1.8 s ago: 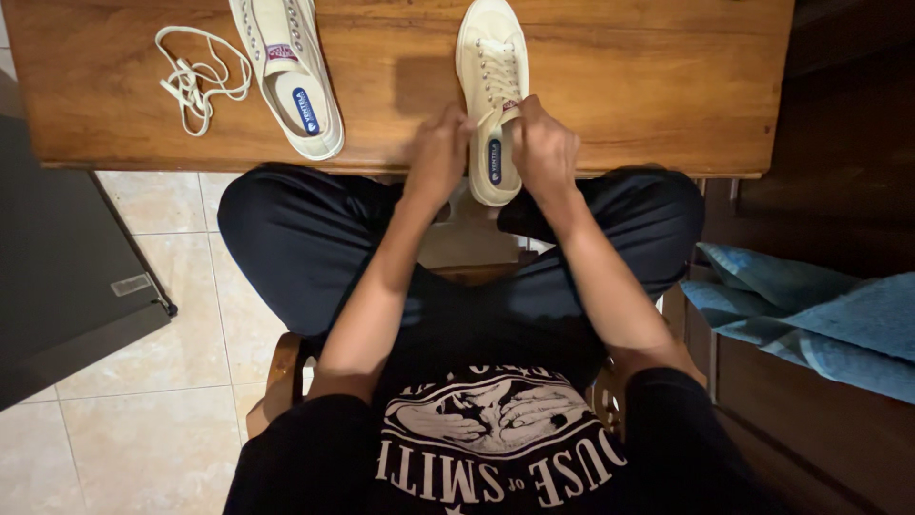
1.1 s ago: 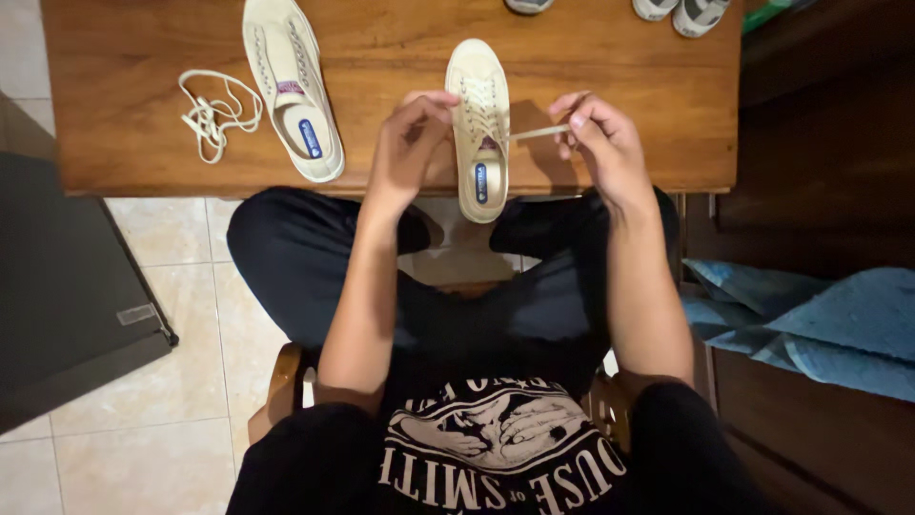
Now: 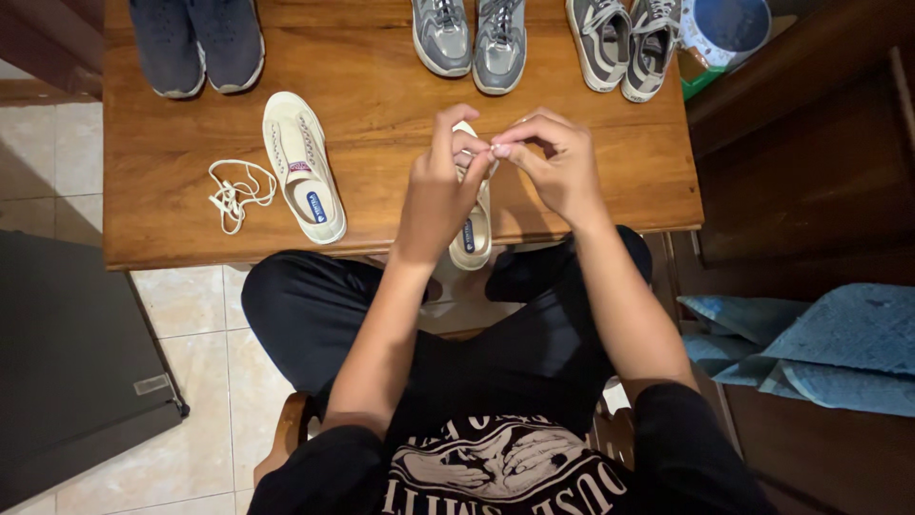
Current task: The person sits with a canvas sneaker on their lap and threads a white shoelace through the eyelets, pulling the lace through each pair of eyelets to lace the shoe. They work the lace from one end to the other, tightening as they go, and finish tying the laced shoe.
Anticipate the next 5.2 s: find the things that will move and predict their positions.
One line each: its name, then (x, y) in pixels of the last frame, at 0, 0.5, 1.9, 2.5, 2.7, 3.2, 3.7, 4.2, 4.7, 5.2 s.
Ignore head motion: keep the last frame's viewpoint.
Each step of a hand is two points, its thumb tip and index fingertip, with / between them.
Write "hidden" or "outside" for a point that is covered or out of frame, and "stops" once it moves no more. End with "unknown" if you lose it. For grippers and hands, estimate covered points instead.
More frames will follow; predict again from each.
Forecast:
white threaded shoelace: (492, 152) (487, 155) (461, 187) (465, 193) (464, 191) (465, 190) (465, 195) (467, 198) (466, 182) (471, 180)
left hand: (494, 153)/(472, 113) (483, 154)/(474, 143) (448, 193)/(440, 190) (429, 202)/(428, 200) (449, 205)/(442, 194) (451, 212)/(450, 201) (454, 215)/(447, 214) (426, 195)/(433, 200) (455, 170)/(462, 182) (468, 177)/(469, 172)
right hand: (498, 149)/(498, 139) (496, 146)/(494, 146) (491, 188)/(493, 182) (524, 202)/(515, 197) (503, 205)/(504, 193) (484, 200)/(493, 189) (490, 210)/(495, 203) (511, 206)/(509, 212) (492, 185)/(489, 181) (489, 186)/(488, 169)

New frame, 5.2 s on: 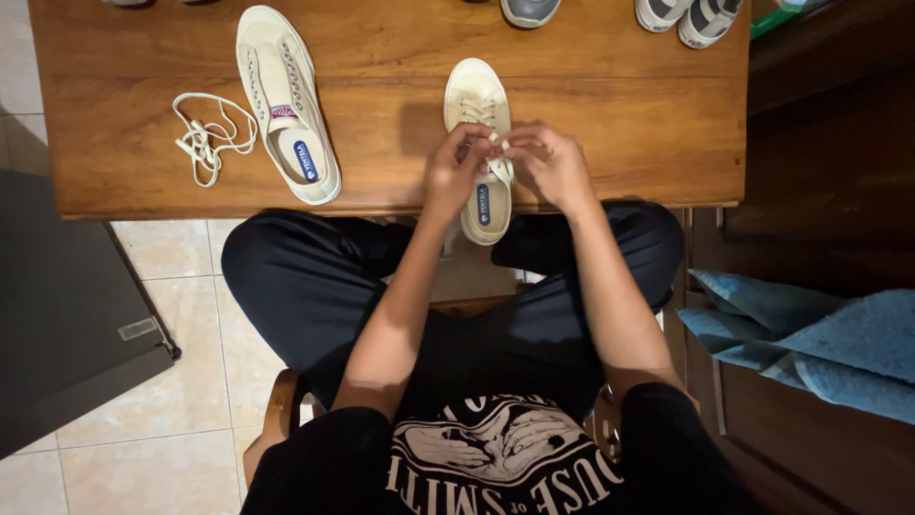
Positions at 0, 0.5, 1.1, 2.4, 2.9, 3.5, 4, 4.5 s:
white threaded shoelace: (490, 145) (491, 147) (489, 157) (485, 169) stops
left hand: (488, 140)/(489, 133) (493, 148)/(488, 145) (488, 159)/(481, 150) (430, 168)/(430, 169) (454, 180)/(450, 182) (423, 154)/(421, 144) (447, 176)/(445, 156) (438, 177)/(434, 146)
right hand: (511, 153)/(512, 133) (504, 149)/(508, 138) (499, 159)/(498, 169) (533, 178)/(530, 176) (504, 173)/(504, 159) (494, 179)/(503, 172) (495, 178)/(503, 170) (502, 183)/(512, 166)

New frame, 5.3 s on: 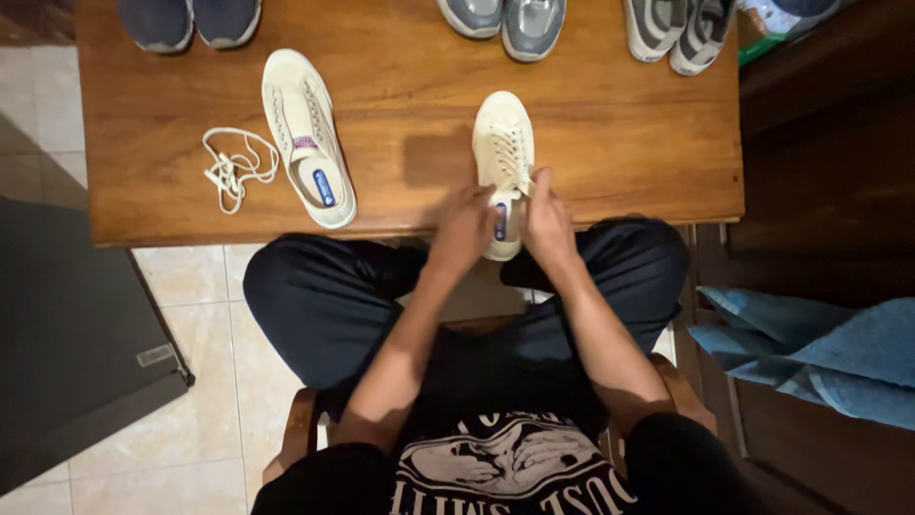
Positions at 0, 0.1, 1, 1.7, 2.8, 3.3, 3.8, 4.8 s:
cream canvas sneaker: (503, 172) (523, 164) (602, 137) stops
cream canvas sneaker: (309, 139) (309, 139) (309, 139) (341, 144) (444, 153) (450, 142) stops
white shoelace: (236, 167) (236, 167) (236, 167) (236, 167) (333, 166) (440, 224) (367, 180) (465, 203)
white shoelace: hidden hidden hidden hidden hidden hidden (501, 122) (594, 73)
left hand: (497, 212)/(492, 187) (518, 214)/(508, 173) (484, 181)/(483, 159) (393, 208)/(387, 194) (349, 159)/(356, 153) (446, 193)/(447, 191) (376, 151)/(374, 154) (468, 204)/(463, 202)
right hand: (525, 202)/(537, 173) (543, 195)/(559, 166) (497, 187)/(503, 153) (417, 214)/(417, 168) (433, 227)/(424, 193) (443, 217)/(442, 193) (590, 72)/(581, 71) (485, 214)/(468, 169)

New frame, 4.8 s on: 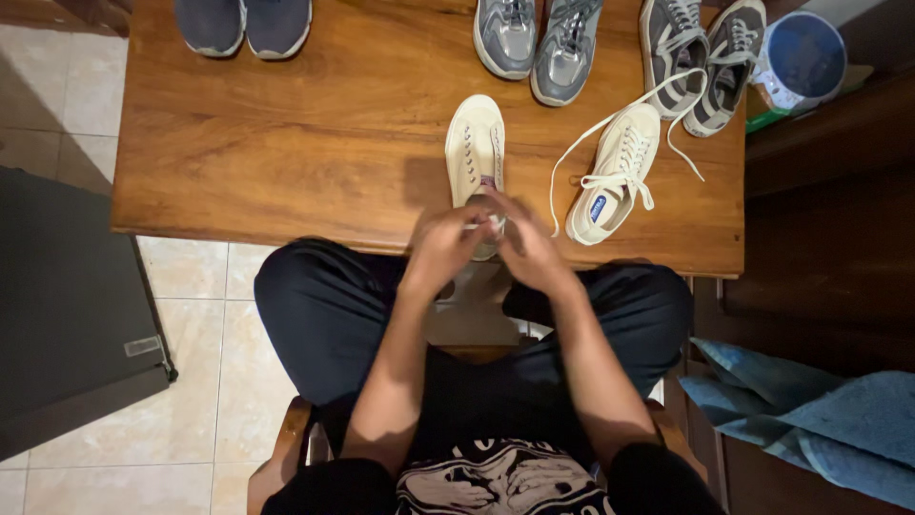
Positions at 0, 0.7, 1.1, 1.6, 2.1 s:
cream canvas sneaker: (476, 164) (476, 164) (475, 176) (491, 233) (489, 241)
white shoelace: (493, 226) (499, 226) (528, 240) stops
left hand: (487, 227)/(482, 224) (490, 220)/(486, 205) (468, 203)/(471, 159) (470, 264)/(490, 221) (489, 229)/(494, 215)
right hand: (501, 237)/(489, 193) (494, 224)/(489, 211) (541, 207)/(538, 195) (533, 218)/(529, 208) (526, 216)/(524, 218)

